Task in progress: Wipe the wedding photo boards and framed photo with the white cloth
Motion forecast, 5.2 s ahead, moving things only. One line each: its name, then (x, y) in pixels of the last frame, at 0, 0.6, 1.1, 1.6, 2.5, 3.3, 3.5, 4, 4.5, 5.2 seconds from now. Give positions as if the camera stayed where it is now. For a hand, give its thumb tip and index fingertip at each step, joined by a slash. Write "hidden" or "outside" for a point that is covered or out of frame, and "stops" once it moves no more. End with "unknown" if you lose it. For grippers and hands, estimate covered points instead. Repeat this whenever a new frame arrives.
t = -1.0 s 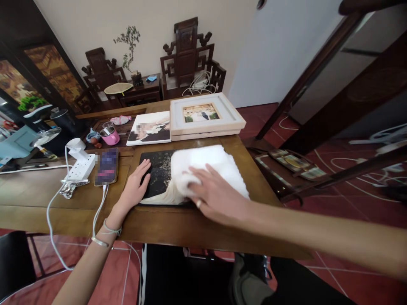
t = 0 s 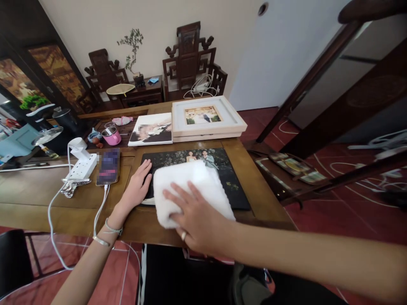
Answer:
white cloth: (189, 191) (179, 151) (187, 201) (186, 155) (186, 158) (213, 150) (222, 170) (215, 152) (229, 175) (221, 150)
right hand: (175, 228)/(170, 218) (169, 168)/(162, 163) (173, 242)/(165, 230) (172, 176)/(164, 171) (172, 165)/(172, 170) (201, 157)/(202, 162) (215, 195)/(209, 197) (210, 174)/(206, 176) (225, 205)/(221, 209) (212, 167)/(210, 170)

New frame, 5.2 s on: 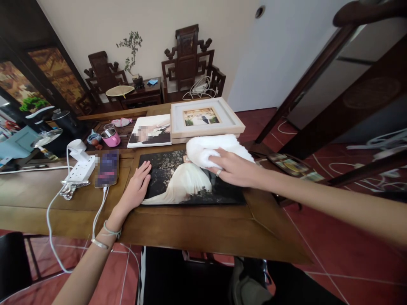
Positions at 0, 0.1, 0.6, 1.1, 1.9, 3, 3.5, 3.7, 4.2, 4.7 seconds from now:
white cloth: (219, 152) (223, 163) (201, 170) (196, 173) (183, 161) (181, 183) (185, 159) (172, 163) (181, 183) (159, 154)
left hand: (151, 175)/(155, 165) (151, 175)/(155, 165) (151, 176)/(155, 165) (151, 175)/(155, 165) (148, 173)/(153, 164) (147, 173)/(153, 164) (146, 171)/(152, 164) (140, 169)/(145, 160) (147, 173)/(151, 163) (152, 177)/(154, 168)
right hand: (211, 168)/(209, 172) (212, 183)/(208, 186) (194, 194)/(187, 190) (186, 201)/(178, 195) (172, 183)/(165, 178) (168, 216)/(160, 209) (172, 178)/(166, 173) (162, 185)/(154, 180) (181, 212)/(173, 211) (147, 158)/(146, 163)

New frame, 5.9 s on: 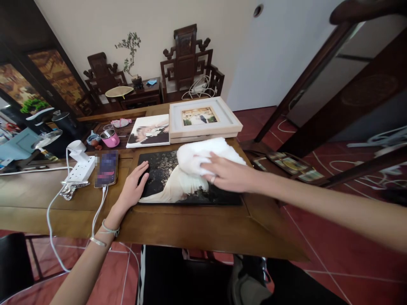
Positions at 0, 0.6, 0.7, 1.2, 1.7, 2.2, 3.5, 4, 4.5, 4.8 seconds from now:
white cloth: (209, 158) (229, 193) (229, 206) (218, 151) (209, 192) (199, 158) (191, 196) (179, 152) (183, 198) (174, 156)
right hand: (204, 174)/(200, 178) (224, 224)/(220, 230) (228, 237)/(222, 243) (211, 163)/(210, 167) (206, 227)/(195, 225) (190, 179)/(184, 177) (181, 233)/(172, 225) (168, 170)/(162, 165) (172, 237)/(164, 227) (163, 174)/(156, 169)

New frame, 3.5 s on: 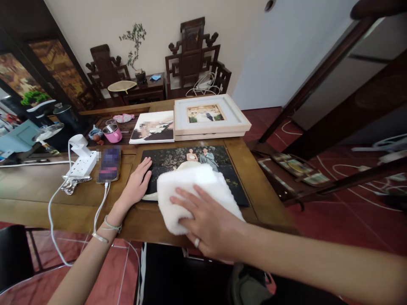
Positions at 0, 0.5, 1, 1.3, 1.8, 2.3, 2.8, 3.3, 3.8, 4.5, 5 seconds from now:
white cloth: (196, 195) (185, 150) (188, 197) (179, 153) (185, 186) (195, 155) (176, 191) (178, 158) (190, 152) (203, 192) (230, 158)
right hand: (186, 233)/(176, 223) (172, 168)/(166, 163) (176, 236)/(167, 226) (168, 172)/(160, 166) (171, 221)/(163, 211) (180, 174)/(173, 168) (175, 225)/(167, 224) (163, 161)/(163, 166) (175, 153)/(180, 160) (199, 222)/(189, 218) (218, 175)/(213, 175)

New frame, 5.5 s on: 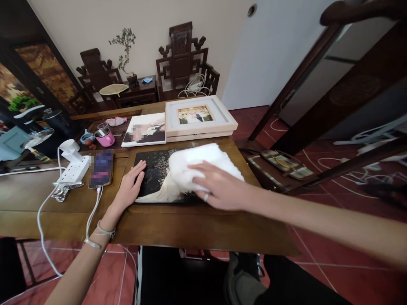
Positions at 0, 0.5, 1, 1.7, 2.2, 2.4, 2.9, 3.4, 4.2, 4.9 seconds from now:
white cloth: (203, 167) (217, 187) (177, 158) (182, 156) (353, 49) (308, 88) (301, 68) (214, 162) (208, 162) (208, 161)
large dark wedding photo board with white back: (184, 175) (184, 175) (179, 176) (173, 174) (242, 94) (222, 114) (178, 166) (178, 177) stops
left hand: (145, 172)/(149, 164) (140, 171)/(140, 161) (126, 164)/(133, 156) (87, 152)/(114, 136) (186, 180)/(195, 178) (160, 173)/(167, 167) (128, 167)/(135, 165) (134, 164)/(137, 163) (147, 172)/(135, 168) (148, 174)/(139, 167)
right hand: (198, 191)/(190, 188) (210, 220)/(205, 220) (163, 177)/(157, 173) (186, 187)/(166, 182) (265, 73)/(298, 19) (248, 100)/(271, 73) (271, 105)/(289, 65) (210, 183)/(202, 187) (210, 186)/(199, 185) (208, 185)/(197, 184)

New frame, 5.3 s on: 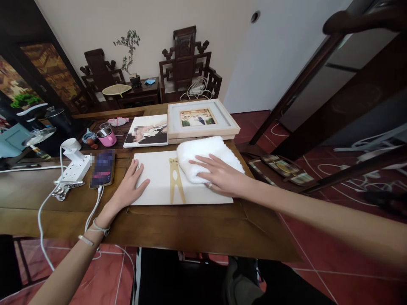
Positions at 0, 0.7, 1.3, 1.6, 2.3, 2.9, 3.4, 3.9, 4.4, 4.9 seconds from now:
white cloth: (208, 158) (212, 170) (218, 180) (212, 168) (222, 195) (207, 152) (215, 179) (210, 162) (213, 170) (220, 189)
right hand: (208, 181)/(197, 178) (212, 195)/(197, 192) (222, 209)/(204, 207) (213, 191)/(198, 190) (223, 229)/(204, 226) (204, 168)/(192, 166) (217, 209)/(200, 206) (205, 184)/(192, 179) (212, 194)/(198, 190) (214, 221)/(197, 213)

